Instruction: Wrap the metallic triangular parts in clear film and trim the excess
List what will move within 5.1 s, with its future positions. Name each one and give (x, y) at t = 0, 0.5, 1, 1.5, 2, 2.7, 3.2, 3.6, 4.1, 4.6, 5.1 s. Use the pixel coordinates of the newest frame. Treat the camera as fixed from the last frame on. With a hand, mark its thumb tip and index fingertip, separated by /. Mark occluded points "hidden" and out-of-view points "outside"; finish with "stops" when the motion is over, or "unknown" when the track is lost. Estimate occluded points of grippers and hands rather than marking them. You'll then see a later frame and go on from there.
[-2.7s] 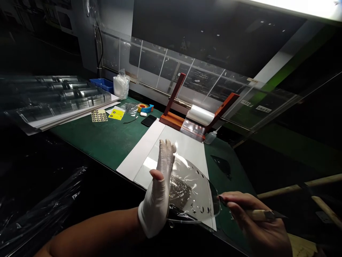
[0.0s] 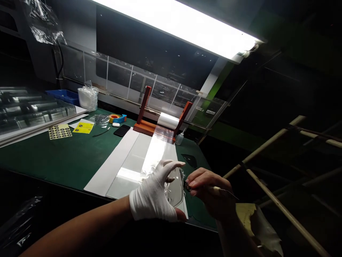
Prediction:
smoky translucent triangular part: (174, 188) (163, 181) (156, 187) (169, 188) (166, 192) (164, 189) (165, 186) (169, 196) (161, 173) (158, 169) (155, 166)
trimming knife with pale handle: (220, 191) (203, 224) outside (208, 187) (180, 182) (175, 181) (179, 183) (184, 189) (169, 159) (167, 156) (165, 154)
right hand: (188, 192)/(191, 189) (198, 210)/(187, 208) (319, 218)/(331, 223) (208, 191)/(200, 182) (162, 230)/(177, 181) (162, 224)/(181, 193) (175, 210)/(176, 187) (174, 202)/(171, 175) (161, 159)/(167, 163) unknown

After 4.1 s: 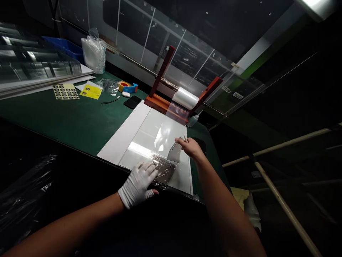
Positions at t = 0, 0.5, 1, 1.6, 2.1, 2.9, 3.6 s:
smoky translucent triangular part: (164, 169) (164, 169) (164, 169) (164, 169) (164, 169) (162, 167) (155, 180)
smoky translucent triangular part: (175, 153) (170, 148) (166, 144) stops
trimming knife with pale handle: (185, 140) (182, 137) (179, 134) (163, 151) (178, 161) (165, 178) (180, 192)
left hand: (159, 192)/(159, 171) (149, 189)/(156, 172) (157, 165)/(154, 161) (153, 156)/(153, 149) unknown

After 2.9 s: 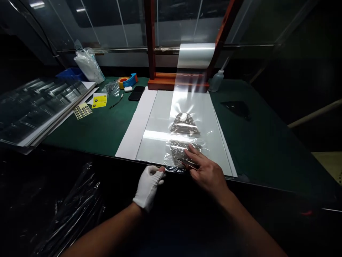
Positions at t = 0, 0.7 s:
smoky translucent triangular part: (183, 153) (176, 169)
trimming knife with pale handle: (190, 163) (209, 179)
left hand: (166, 167)/(160, 173) (175, 181)/(169, 181)
right hand: (192, 167)/(183, 150) (195, 176)/(192, 171)

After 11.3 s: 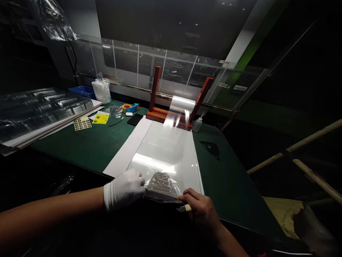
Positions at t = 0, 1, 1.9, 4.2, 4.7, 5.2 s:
smoky translucent triangular part: (162, 186) (165, 154) (166, 176) stops
trimming knife with pale handle: (186, 208) (187, 148) (202, 160) hidden hidden outside
left hand: (144, 190)/(140, 192) (150, 169)/(152, 162) (144, 152)/(146, 157) unknown
right hand: (184, 199)/(180, 202) (179, 154)/(181, 157) (193, 151)/(193, 158) unknown

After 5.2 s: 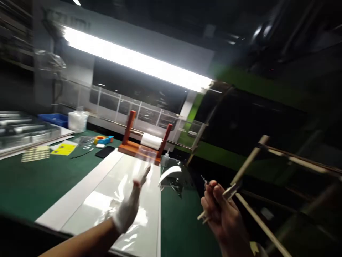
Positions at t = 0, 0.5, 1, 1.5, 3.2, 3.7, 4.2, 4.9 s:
smoky translucent triangular part: (174, 178) (145, 202) (134, 206) (129, 207) (120, 217) (118, 214) (117, 203) (115, 171)
trimming knife with pale handle: (222, 198) (189, 220) (175, 226) (167, 223) (160, 215) (158, 214) (158, 212) (170, 186)
right hand: (217, 187)/(212, 184) (172, 213)/(174, 208) (161, 217)/(164, 215) (154, 214)/(158, 212) (144, 206)/(151, 201) (142, 207)/(148, 201) (141, 205)/(147, 201) (149, 177)/(150, 173)

